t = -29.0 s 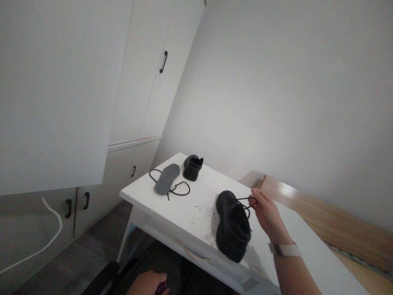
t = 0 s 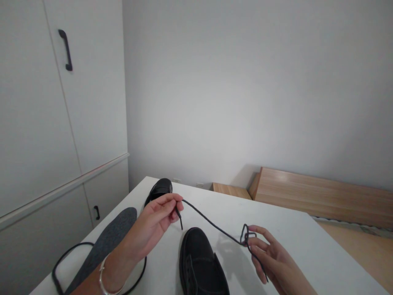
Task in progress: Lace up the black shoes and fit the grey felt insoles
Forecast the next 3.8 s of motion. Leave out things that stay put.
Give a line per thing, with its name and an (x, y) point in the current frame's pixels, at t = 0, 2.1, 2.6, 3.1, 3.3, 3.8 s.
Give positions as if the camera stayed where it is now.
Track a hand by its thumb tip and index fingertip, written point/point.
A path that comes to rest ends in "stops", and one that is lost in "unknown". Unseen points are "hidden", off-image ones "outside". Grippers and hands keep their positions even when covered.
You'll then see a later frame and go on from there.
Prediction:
black lace-up shoe: (203, 267) (203, 267) (203, 267) (203, 265) (203, 281) outside
black shoelace: (221, 230) (219, 243) (218, 242) (222, 243) (227, 245) (212, 247)
left hand: (178, 202)/(180, 198) (181, 259)/(180, 267) (181, 261)/(182, 271) (202, 264)/(194, 263) (196, 259)/(191, 264) (208, 251)/(211, 256)

